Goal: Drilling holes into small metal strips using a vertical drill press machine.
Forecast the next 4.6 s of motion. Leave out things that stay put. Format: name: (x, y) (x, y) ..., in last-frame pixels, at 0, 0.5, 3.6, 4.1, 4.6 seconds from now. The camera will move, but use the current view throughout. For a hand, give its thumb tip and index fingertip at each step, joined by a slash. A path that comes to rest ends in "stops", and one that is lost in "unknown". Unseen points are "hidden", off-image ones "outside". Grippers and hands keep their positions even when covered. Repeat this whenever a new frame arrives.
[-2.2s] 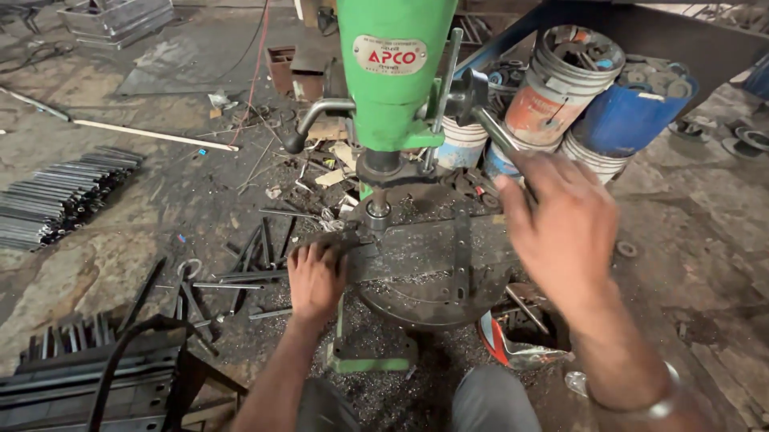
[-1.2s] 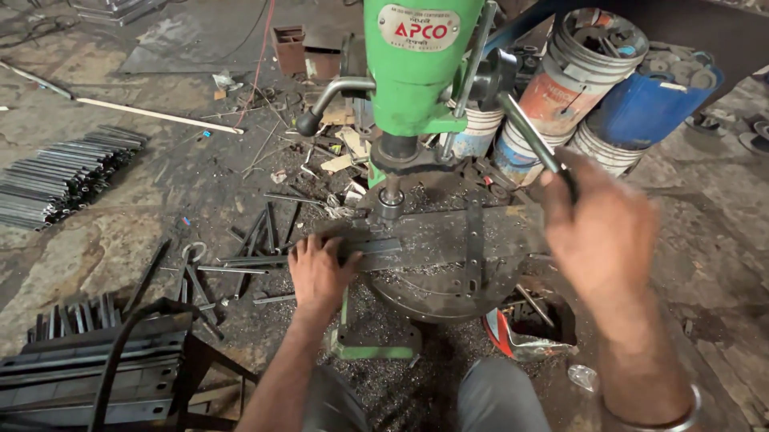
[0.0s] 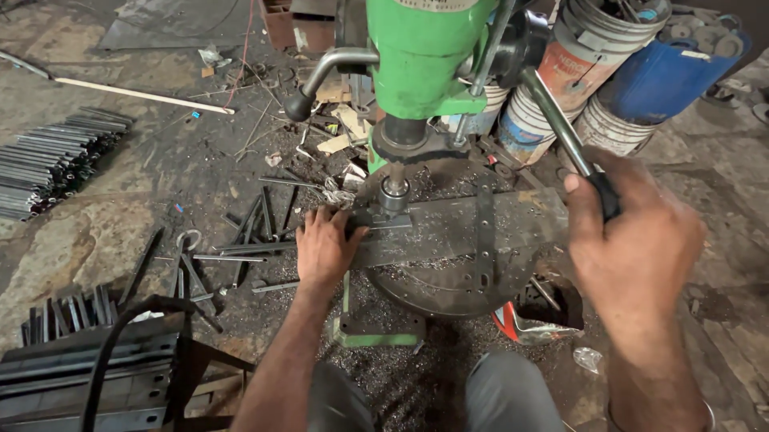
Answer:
flat metal strip: (374, 222) (376, 239) hidden hidden hidden
flat metal strip: hidden hidden hidden outside (375, 265)
left hand: (365, 231)/(345, 212) (363, 247)/(352, 227) outside outside (374, 284)/(367, 269)

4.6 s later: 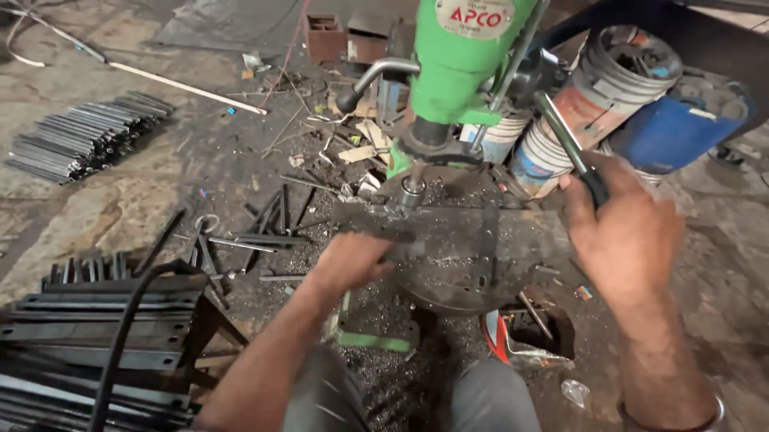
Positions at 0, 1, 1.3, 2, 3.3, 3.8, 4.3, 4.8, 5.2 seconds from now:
drill press feed lever with black grip: (567, 143) (567, 143) (576, 134) (587, 153) (587, 153) (587, 153) (587, 153) (570, 137) (578, 140)
flat metal strip: (390, 250) (371, 243) (380, 242) (390, 242) (422, 276) (409, 264) (384, 231) (393, 229) (391, 223)
left hand: (388, 266)/(383, 253) (376, 263)/(357, 241) (387, 259)/(368, 236) (389, 254)/(380, 244) (415, 276)/(413, 276) (408, 279)/(408, 279) (371, 238)/(367, 227) (383, 236)/(377, 222) (387, 234)/(375, 217)
right hand: (565, 177)/(587, 158) (560, 168)/(584, 154) (573, 172)/(595, 156) (406, 288)/(404, 257) (431, 301)/(431, 280) (398, 327)/(407, 302) (528, 306)/(540, 277) (568, 160)/(582, 152) (577, 171)/(590, 155)

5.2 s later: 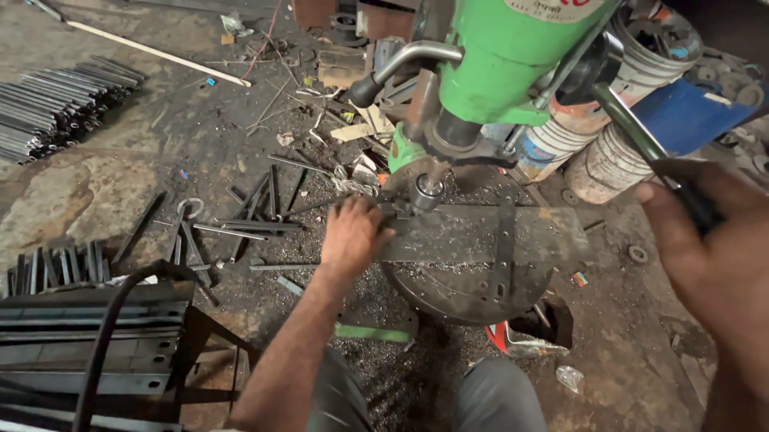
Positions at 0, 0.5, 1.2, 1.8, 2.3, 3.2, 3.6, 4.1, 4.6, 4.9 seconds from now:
drill press feed lever with black grip: (646, 146) (638, 151) (636, 145) (649, 144) (640, 156) (626, 164) (622, 161) (597, 172) (594, 170) (590, 173)
left hand: (392, 231)/(379, 211) (363, 204)/(350, 199) (360, 201)/(346, 197) (383, 219)/(371, 200) (382, 228)/(360, 209) (383, 228)/(370, 213) (384, 227)/(368, 213) (382, 227)/(370, 212) (380, 227)/(368, 208) (369, 217)/(357, 202)
right hand: (649, 186)/(663, 166) (635, 184)/(653, 169) (638, 184)/(655, 171) (643, 177)/(661, 165) (639, 198)/(653, 190) (628, 214)/(663, 187) (624, 206)/(647, 165) (590, 216)/(615, 173) (577, 218)/(603, 170) (575, 219)/(594, 215)

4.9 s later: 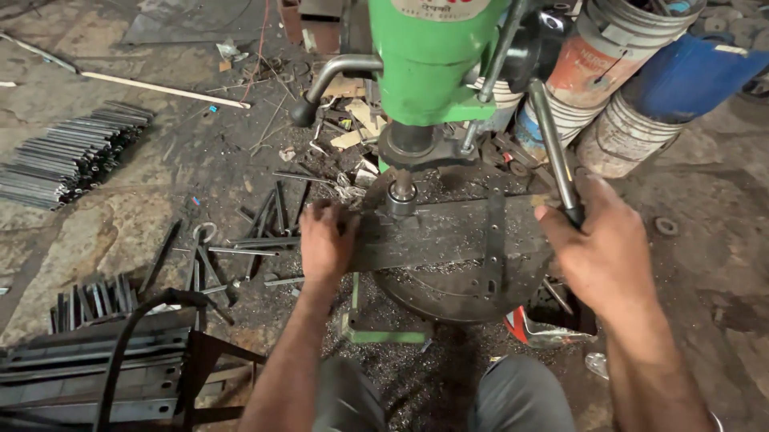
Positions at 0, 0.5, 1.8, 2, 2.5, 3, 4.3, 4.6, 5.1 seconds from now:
drill press feed lever with black grip: (556, 156) (554, 158) (546, 160) (545, 157) (540, 155) (538, 157) (533, 156) (568, 150) (593, 141)
right hand: (543, 207)/(565, 199) (544, 209)/(561, 206) (536, 204)/(553, 208) (535, 204)/(551, 207) (532, 201)/(546, 199) (528, 202)/(543, 193) (518, 198)/(539, 197) (571, 191)/(588, 168) (619, 167)/(619, 158)

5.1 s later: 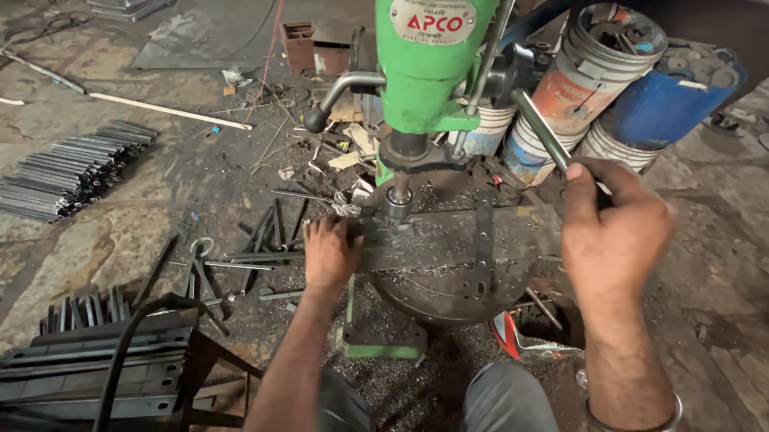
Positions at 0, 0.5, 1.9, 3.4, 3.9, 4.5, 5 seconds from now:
drill press feed lever with black grip: (558, 150) (556, 149) (546, 152) (538, 159) (550, 150) (536, 161) (531, 162)
flat metal strip: (375, 229) (386, 230) (403, 229) stops
left hand: (359, 237)/(349, 223) (367, 240)/(345, 224) (379, 238)/(360, 230) (378, 238)/(358, 230) stops
right hand: (580, 171)/(580, 165) (573, 182)/(576, 175) (557, 189)/(567, 175) (542, 208)/(561, 186) (551, 200)/(570, 162) (527, 206)/(555, 187) (528, 207)/(549, 194)

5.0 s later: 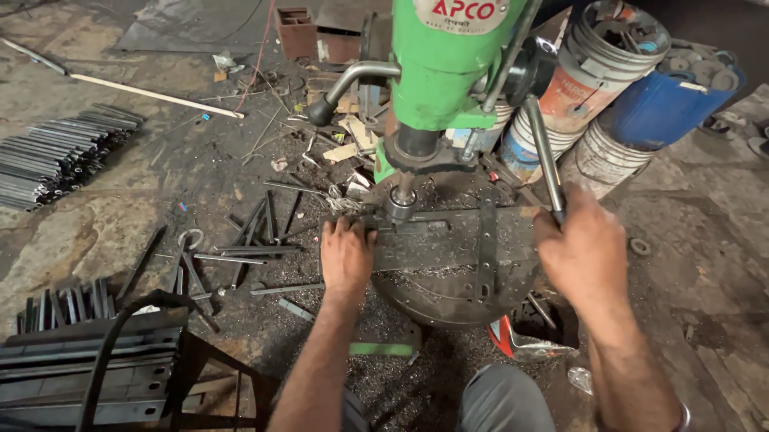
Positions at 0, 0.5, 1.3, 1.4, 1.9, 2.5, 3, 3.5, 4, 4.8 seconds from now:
drill press feed lever with black grip: (547, 163) (545, 166) (544, 166) (542, 166) (539, 169) (539, 169) (539, 170) (538, 169) (529, 169) (571, 150)
left hand: (373, 234)/(359, 227) (353, 245)/(359, 226) (359, 238)/(361, 222) (362, 241)/(364, 225) (361, 231)/(357, 216) (366, 244)/(372, 232) (367, 245)/(372, 232) (367, 243)/(369, 234) (370, 243)/(370, 231) (377, 237)/(367, 224)
right hand: (542, 210)/(563, 197) (537, 210)/(562, 202) (535, 208)/(554, 198) (534, 208)/(553, 201) (529, 207)/(551, 204) (529, 207)/(548, 202) (528, 206)/(548, 201) (526, 206)/(544, 202) (516, 202)/(536, 200) (579, 168)/(592, 147)

